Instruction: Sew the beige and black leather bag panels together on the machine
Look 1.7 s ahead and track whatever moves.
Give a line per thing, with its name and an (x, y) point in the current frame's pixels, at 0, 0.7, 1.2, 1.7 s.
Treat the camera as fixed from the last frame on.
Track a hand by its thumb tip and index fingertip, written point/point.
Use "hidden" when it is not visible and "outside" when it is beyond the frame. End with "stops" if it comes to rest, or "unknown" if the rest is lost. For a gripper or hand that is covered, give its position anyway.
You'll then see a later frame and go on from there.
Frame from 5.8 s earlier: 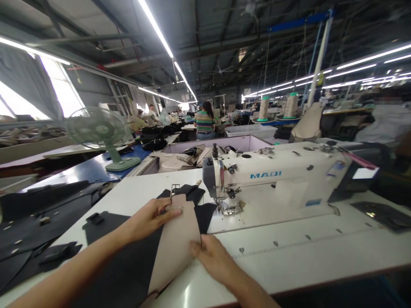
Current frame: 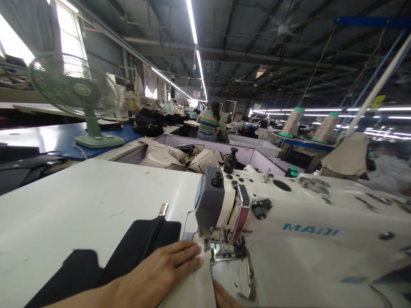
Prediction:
beige and black leather bag panel: (151, 261) (148, 259) outside hidden
left hand: (185, 275)/(211, 263) (187, 266)/(206, 260) (147, 274)/(172, 266) outside

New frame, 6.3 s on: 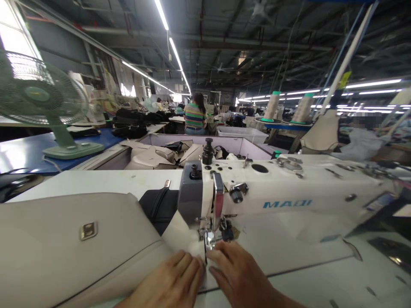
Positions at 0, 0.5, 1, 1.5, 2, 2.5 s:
beige and black leather bag panel: (109, 244) (92, 247) (90, 246) (110, 225) (117, 216) (119, 211)
left hand: (195, 278)/(201, 271) (202, 265)/(199, 263) (183, 282)/(190, 266) (184, 286)/(197, 275) (191, 268)/(200, 260) (190, 249)/(195, 250)
right hand: (214, 263)/(209, 261) (214, 261)/(200, 264) (207, 266)/(205, 275) (204, 264)/(206, 278) (205, 255)/(204, 261) (206, 254)/(206, 262)

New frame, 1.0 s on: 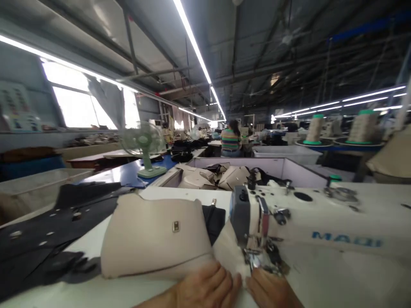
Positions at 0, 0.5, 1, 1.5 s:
beige and black leather bag panel: (170, 238) (178, 226) (182, 221) (182, 218)
left hand: (230, 291)/(236, 278) (231, 297)/(242, 291) (236, 283)/(244, 277) (233, 265)/(238, 268)
right hand: (251, 281)/(250, 294) (248, 279)/(251, 297) (249, 273)/(248, 281) (249, 274)/(250, 284)

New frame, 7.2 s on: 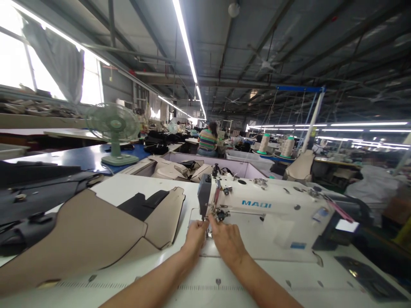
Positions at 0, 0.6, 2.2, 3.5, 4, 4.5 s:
left hand: (208, 218)/(209, 224) (217, 264)/(222, 263) (201, 223)/(205, 226) (198, 226)/(202, 230) (201, 223)/(202, 225) (202, 223)/(202, 225)
right hand: (220, 227)/(209, 216) (225, 271)/(227, 278) (338, 189)/(338, 197) unknown

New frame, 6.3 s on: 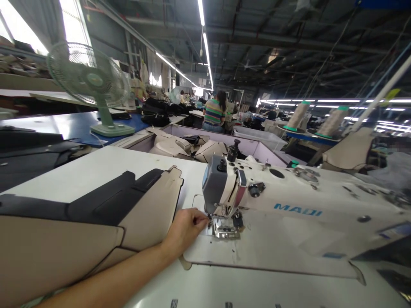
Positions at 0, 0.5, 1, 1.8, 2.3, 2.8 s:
left hand: (204, 221)/(208, 225) (205, 219)/(207, 225) (206, 220)/(208, 226) (207, 219)/(207, 228) (220, 255)/(207, 260) (137, 265)/(148, 243)

